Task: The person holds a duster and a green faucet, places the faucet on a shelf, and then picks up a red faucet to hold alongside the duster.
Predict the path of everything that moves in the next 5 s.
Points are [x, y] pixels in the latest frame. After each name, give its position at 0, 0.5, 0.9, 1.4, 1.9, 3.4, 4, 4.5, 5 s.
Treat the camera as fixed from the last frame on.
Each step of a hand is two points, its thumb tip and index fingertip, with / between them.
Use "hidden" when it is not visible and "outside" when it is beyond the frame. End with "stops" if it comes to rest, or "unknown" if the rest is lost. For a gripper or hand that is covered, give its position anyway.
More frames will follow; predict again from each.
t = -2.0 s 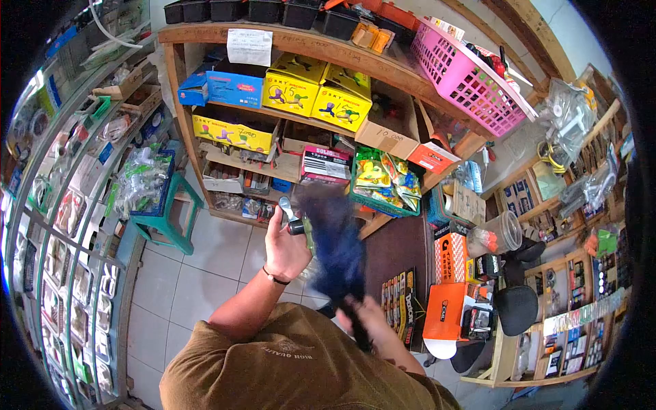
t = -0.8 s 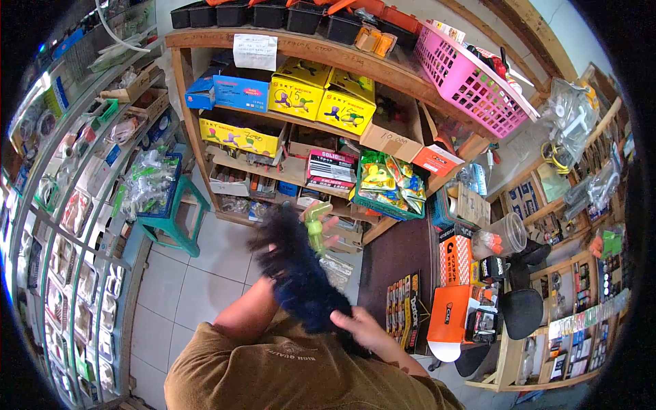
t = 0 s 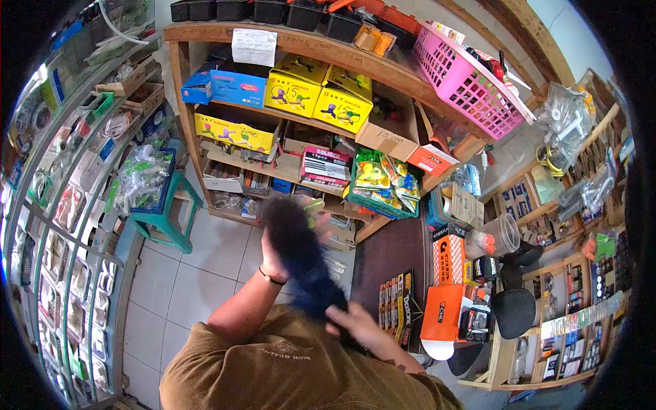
dark blue feather duster: [306, 270] [327, 260] [303, 276] [324, 259] [349, 249] [300, 273] [299, 270] [298, 269] [331, 263]
green plastic faucet: [312, 213] [294, 227] [307, 222] [286, 223] [306, 227] [307, 217] hidden hidden [301, 245]
left hand: [275, 210]/[311, 198] [269, 209]/[304, 200] [278, 212]/[311, 200] [271, 213]/[307, 201] [267, 211]/[305, 202] [278, 212]/[306, 203] [269, 224]/[297, 218] [272, 218]/[311, 212] [283, 212]/[327, 217]
right hand: [331, 300]/[327, 310] [340, 296]/[336, 311] [328, 308]/[325, 315] [340, 302]/[338, 316] [365, 287]/[357, 302] [329, 303]/[328, 311] [319, 304]/[312, 307] [319, 306]/[314, 313] [341, 300]/[332, 303]

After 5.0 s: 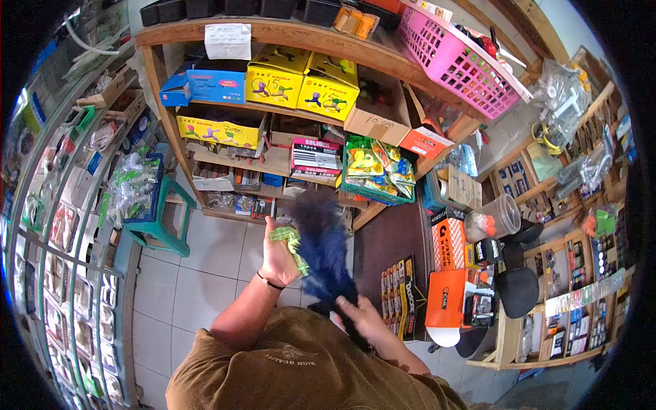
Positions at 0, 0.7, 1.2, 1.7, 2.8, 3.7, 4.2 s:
dark blue feather duster: [326, 261] [294, 272] [283, 284] [292, 267] [282, 276] [286, 268] [292, 270]
green plastic faucet: [293, 246] [289, 240] [285, 236] [251, 232] [279, 233] hidden hidden
left hand: [271, 213]/[318, 214] [264, 211]/[306, 211] [261, 212]/[299, 206] [239, 214]/[289, 203] [242, 212]/[288, 201] [240, 215]/[296, 207] [237, 215]/[289, 207]
right hand: [340, 300]/[330, 303] [326, 306]/[323, 315] [317, 313]/[312, 315] [317, 307]/[317, 314] [314, 310]/[310, 317] [321, 303]/[317, 312] [330, 309]/[325, 314]

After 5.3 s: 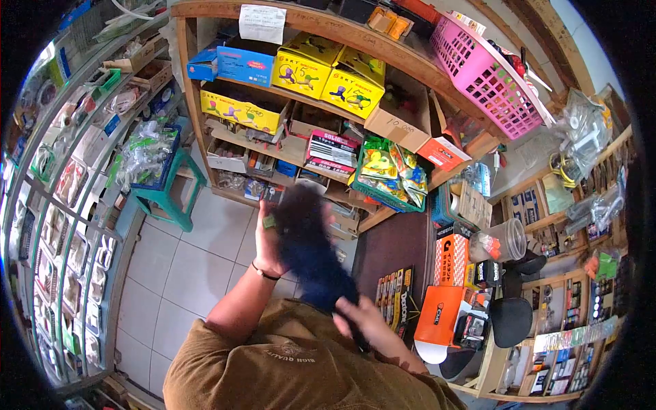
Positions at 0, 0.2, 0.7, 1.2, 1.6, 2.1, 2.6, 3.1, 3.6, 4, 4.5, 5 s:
dark blue feather duster: [313, 258] [303, 289] [348, 281] [390, 251] [371, 257] [376, 249] [401, 232] [382, 238] [366, 262] [406, 230] [378, 256] [397, 250]
green plastic faucet: [273, 222] [311, 231] [337, 226] [359, 221] [382, 211] [374, 211] [367, 210] [356, 200] [382, 208] [376, 200] [401, 205] hidden
left hand: [260, 199]/[317, 196] [282, 201]/[333, 198] [314, 221]/[352, 206] [349, 194]/[379, 190] [360, 185]/[398, 191] [353, 184]/[398, 191] [346, 180]/[380, 183] [350, 176]/[389, 179] [360, 177]/[401, 182] [360, 170]/[393, 177] [385, 172]/[423, 187] [395, 178]/[433, 197]
right hand: [340, 301]/[337, 316] [342, 324]/[329, 311] [380, 311]/[367, 295] [405, 288]/[392, 285] [400, 294]/[393, 286] [397, 291]/[383, 286] [412, 271]/[398, 269] [406, 275]/[390, 274] [397, 291]/[389, 265] [418, 268]/[402, 271] [405, 287]/[401, 265] [411, 291]/[400, 280]

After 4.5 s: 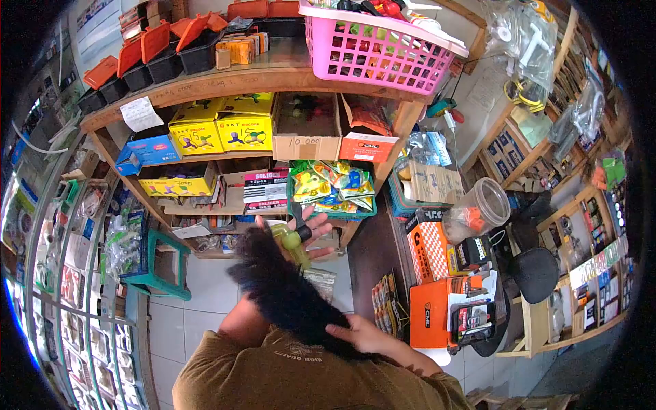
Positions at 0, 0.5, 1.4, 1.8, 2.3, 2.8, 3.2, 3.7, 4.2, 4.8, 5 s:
dark blue feather duster: [290, 297] [316, 283] [308, 282] [317, 275] [325, 273] [292, 299] [330, 262] [304, 270] [307, 274] [296, 283] [299, 281]
green plastic faucet: [292, 241] hidden hidden [267, 252] [275, 249] [290, 249] [283, 235] hidden hidden [296, 231] [298, 231]
left hand: [260, 215]/[313, 210] [271, 217]/[328, 217] [261, 225]/[306, 217] [235, 230]/[288, 216] [241, 224]/[290, 212] [252, 223]/[309, 219] [254, 213]/[303, 202] [251, 206]/[309, 200] [269, 208]/[321, 201] [255, 211]/[307, 201] [258, 212]/[309, 200]
right hand: [328, 323]/[328, 296] [341, 323]/[336, 310] [339, 315]/[340, 304] [336, 321]/[330, 320] [344, 314]/[334, 317] [332, 322]/[329, 311] [348, 308]/[340, 305] [335, 308]/[334, 300] [344, 305]/[339, 298] [338, 306]/[334, 289] [331, 322]/[326, 304]

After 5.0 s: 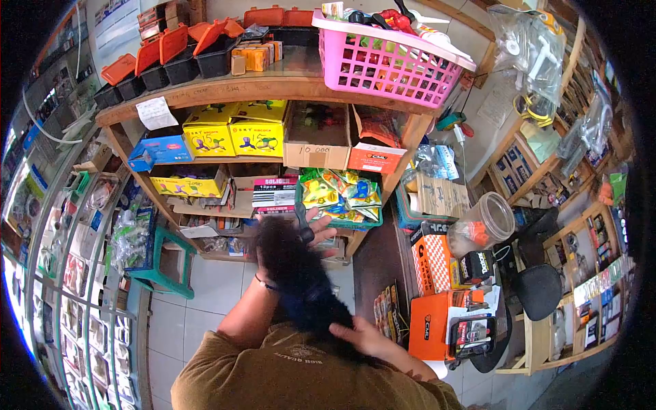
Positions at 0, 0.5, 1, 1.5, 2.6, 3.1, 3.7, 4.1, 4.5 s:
dark blue feather duster: [300, 284] [332, 268] [300, 289] [290, 308] [288, 306] [331, 268] [309, 284] [298, 294] [308, 280]
green plastic faucet: [302, 236] [287, 252] [288, 255] [288, 258] [288, 256] [281, 258] [266, 246] [294, 245] [292, 247]
left hand: [265, 214]/[314, 206] [255, 218]/[307, 215] [243, 231]/[297, 220] [237, 238]/[306, 227] [251, 234]/[310, 226] [244, 230]/[295, 220] [249, 229]/[291, 218] [251, 225]/[307, 217] [240, 231]/[290, 216]
right hand: [329, 326]/[325, 309] [345, 309]/[339, 310] [331, 326]/[330, 322] [327, 340]/[322, 332] [323, 340]/[318, 322] [341, 315]/[341, 314] [332, 321]/[327, 318] stops

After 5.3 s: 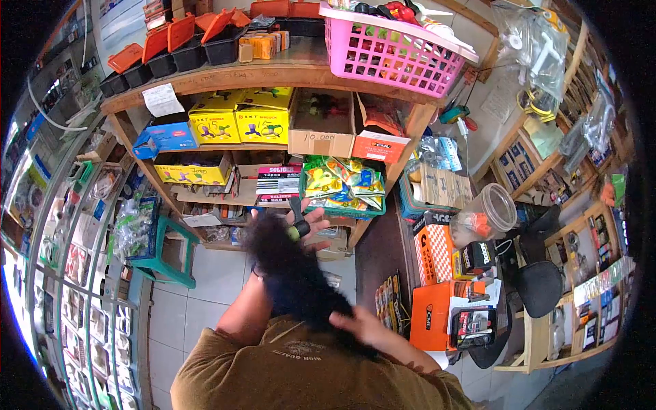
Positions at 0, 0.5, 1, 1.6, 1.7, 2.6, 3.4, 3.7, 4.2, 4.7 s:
dark blue feather duster: [297, 284] [305, 279] [298, 285] [303, 286] [286, 301] [294, 284] [290, 302] [291, 296] [294, 296] [325, 269]
green plastic faucet: [293, 233] [303, 230] [298, 237] [296, 246] [295, 248] hidden [283, 249] [292, 247] [292, 250] [280, 249]
left hand: [256, 209]/[310, 203] [265, 210]/[313, 203] [253, 217]/[311, 211] [268, 215]/[312, 206] [275, 218]/[318, 213] [244, 223]/[301, 219] [244, 227]/[299, 218] [250, 227]/[301, 217] [252, 225]/[305, 216] [245, 225]/[298, 214]
right hand: [331, 314]/[329, 300] [336, 313]/[328, 305] [329, 317]/[328, 302] [337, 317]/[331, 311] [322, 337]/[321, 329] [327, 318]/[325, 313] [321, 335]/[319, 324] [327, 329]/[321, 327] [328, 331]/[324, 321] [342, 315]/[334, 319]

